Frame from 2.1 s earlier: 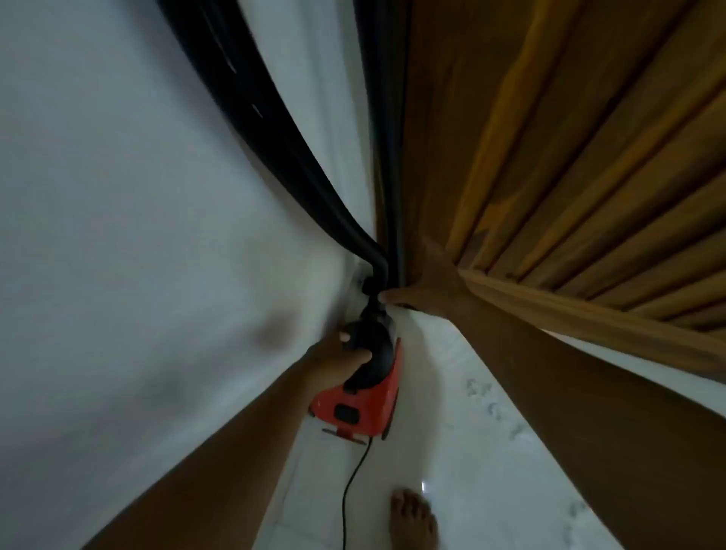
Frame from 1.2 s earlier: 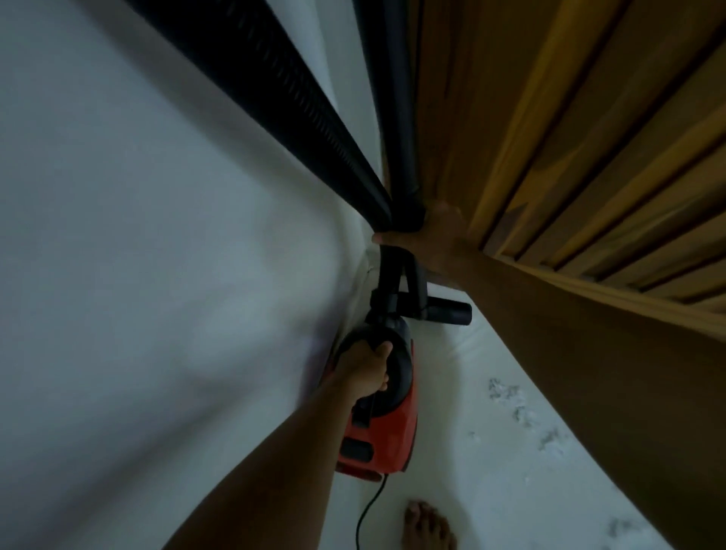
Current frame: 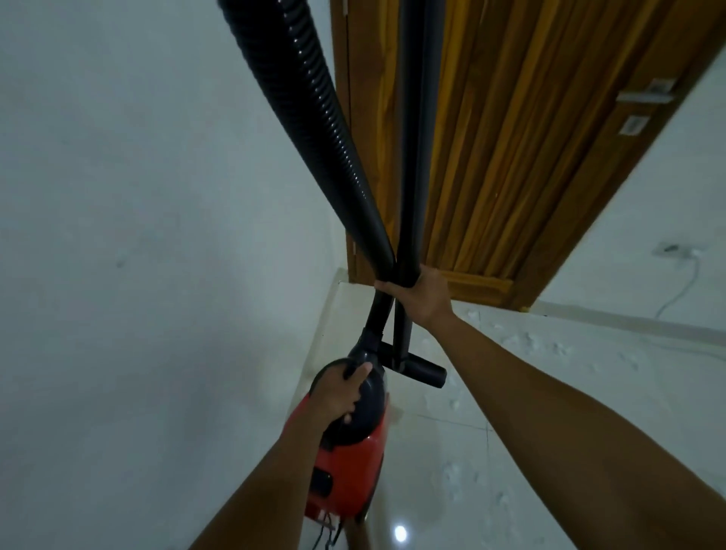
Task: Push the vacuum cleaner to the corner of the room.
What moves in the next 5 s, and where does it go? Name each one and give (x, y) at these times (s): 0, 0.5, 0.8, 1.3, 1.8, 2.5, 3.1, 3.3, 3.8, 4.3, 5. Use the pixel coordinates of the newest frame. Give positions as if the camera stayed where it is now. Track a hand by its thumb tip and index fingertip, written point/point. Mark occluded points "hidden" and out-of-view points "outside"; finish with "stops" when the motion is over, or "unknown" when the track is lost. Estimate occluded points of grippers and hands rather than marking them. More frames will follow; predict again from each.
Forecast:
red and black vacuum cleaner body: (349, 440) outside outside hidden hidden hidden hidden hidden outside outside outside
black vacuum wand with hose and floor nozzle: (411, 232) (398, 432) outside outside hidden hidden outside outside outside outside outside
left hand: (369, 367)/(363, 388) outside outside outside outside outside outside outside outside outside outside
right hand: (378, 287)/(395, 284) (346, 503)/(378, 465) outside outside unknown

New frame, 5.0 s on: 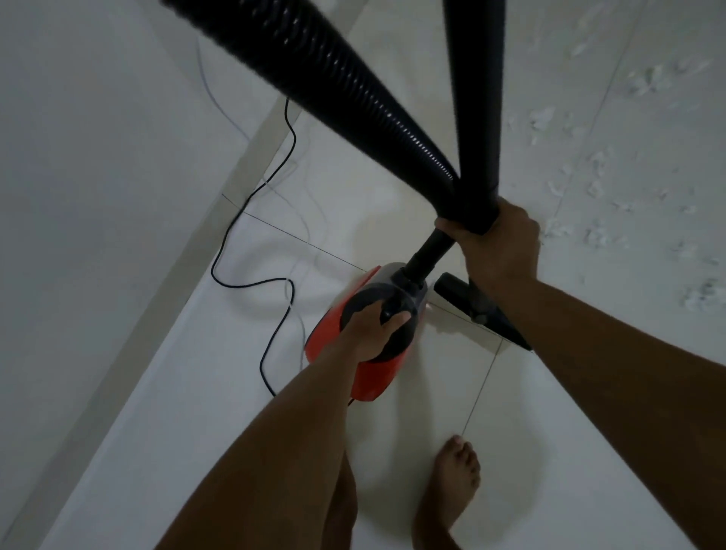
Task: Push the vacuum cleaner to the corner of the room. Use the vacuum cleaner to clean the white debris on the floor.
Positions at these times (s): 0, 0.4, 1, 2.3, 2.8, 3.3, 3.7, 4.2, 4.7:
red and black vacuum cleaner body: (365, 331) (353, 352) (302, 316) stops
black vacuum wand with hose and floor nozzle: (479, 176) (425, 203) (401, 229) (418, 175) outside hidden hidden hidden hidden
left hand: (406, 313)/(395, 310) (369, 321)/(357, 313) (322, 411)/(325, 321) (408, 231)/(397, 197) (432, 215)/(406, 204) (263, 264)/(294, 225) unknown
right hand: (441, 214)/(467, 199) (388, 234)/(412, 225) (366, 256)/(394, 243) (377, 258)/(397, 244) outside unknown

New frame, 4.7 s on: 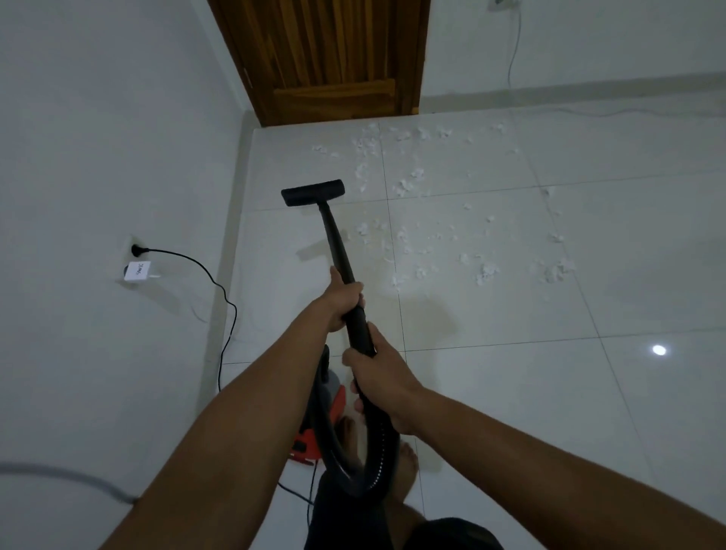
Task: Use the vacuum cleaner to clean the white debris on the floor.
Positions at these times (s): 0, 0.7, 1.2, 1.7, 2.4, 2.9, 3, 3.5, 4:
black vacuum wand with hose and floor nozzle: (355, 318) (349, 334) (342, 368) (368, 417) (365, 442) (369, 450) stops
left hand: (361, 290)/(332, 268) (362, 337)/(344, 313) (355, 374)/(344, 350) (376, 410)/(357, 380) (373, 433)/(357, 410) (378, 436)/(360, 413) (377, 436)/(361, 413) (376, 439)/(361, 413) (382, 446)/(366, 423)
right hand: (346, 356)/(348, 323) (328, 371)/(329, 361) (321, 410)/(325, 390) (357, 466)/(365, 428) (356, 503)/(368, 472) (368, 498)/(377, 472) (369, 497)/(378, 473) (364, 503)/(374, 473) (370, 514)/(381, 483)

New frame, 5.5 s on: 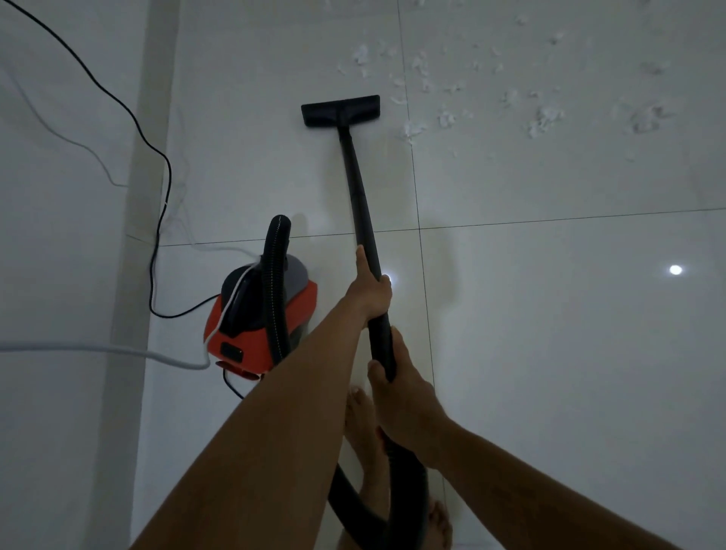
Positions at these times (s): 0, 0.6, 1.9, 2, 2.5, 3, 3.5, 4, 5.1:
black vacuum wand with hose and floor nozzle: (373, 278) (358, 211) (350, 106) (350, 92) (333, 37) (310, 17) outside outside outside
left hand: (385, 276)/(357, 244) (370, 214)/(346, 187) (364, 121)/(338, 98) (362, 109)/(336, 87) (348, 58)/(323, 41) (329, 47)/(305, 30) (309, 8)/outside outside outside
right hand: (372, 361)/(383, 321) (354, 278)/(371, 247) (348, 151)/(362, 134) (347, 136)/(361, 120) (324, 68)/(340, 59) (299, 41)/(318, 39) outside outside outside

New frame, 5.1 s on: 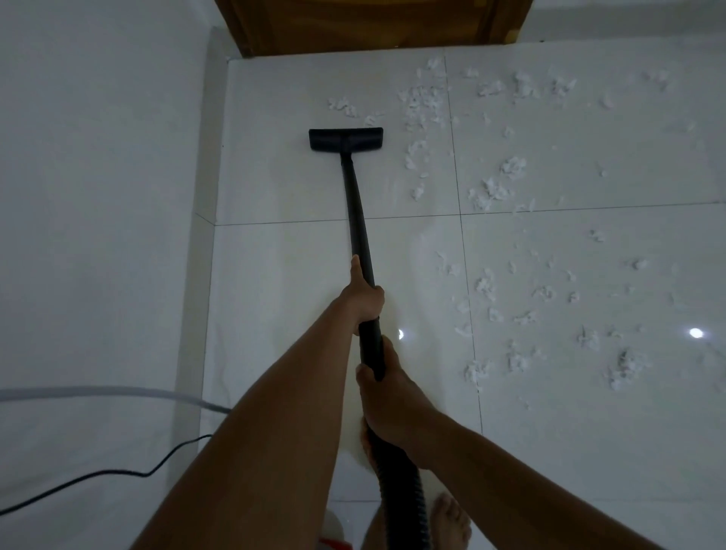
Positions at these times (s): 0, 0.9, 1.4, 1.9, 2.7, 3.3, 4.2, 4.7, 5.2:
black vacuum wand with hose and floor nozzle: (364, 284) (382, 310) (375, 270) (364, 228) (364, 218) (376, 152) (374, 151) (380, 243) (404, 340)
left hand: (378, 290)/(352, 255) (394, 312)/(366, 280) (387, 276)/(360, 244) (376, 236)/(353, 208) (378, 227)/(351, 199) (388, 166)/(362, 142) (387, 163)/(361, 139) (393, 255)/(366, 220) (415, 343)/(384, 299)
right hand: (364, 363)/(378, 328) (381, 403)/(402, 351) (371, 350)/(391, 305) (358, 297)/(378, 260) (352, 284)/(375, 241) (368, 205)/(388, 171) (367, 203)/(386, 172) (369, 320)/(394, 276) (402, 453)/(417, 389)

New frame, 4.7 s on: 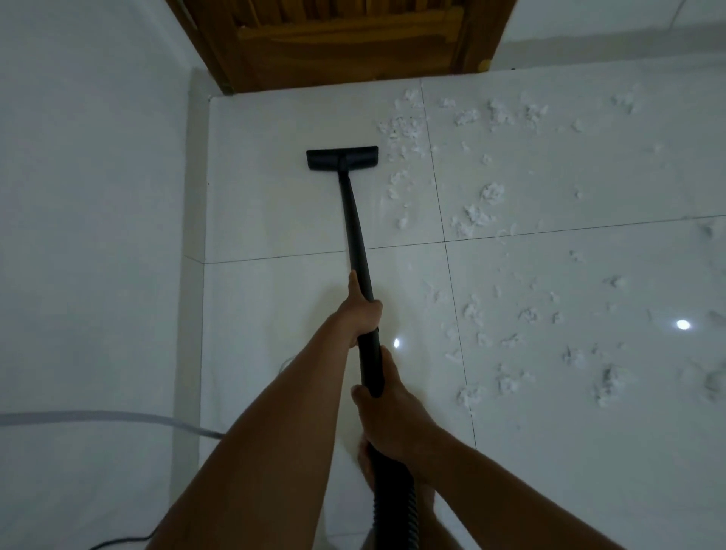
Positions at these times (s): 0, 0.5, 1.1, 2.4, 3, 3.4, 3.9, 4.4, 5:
black vacuum wand with hose and floor nozzle: (364, 299) (392, 397) (378, 374) (386, 419) outside outside outside outside outside
left hand: (378, 306)/(351, 271) (403, 395)/(371, 350) (389, 375)/(358, 333) (397, 415)/(366, 367) outside/(434, 534) outside outside outside outside
right hand: (356, 385)/(378, 336) (393, 519)/(405, 449) (382, 487)/(390, 421) (388, 549)/(398, 478) outside outside outside outside outside

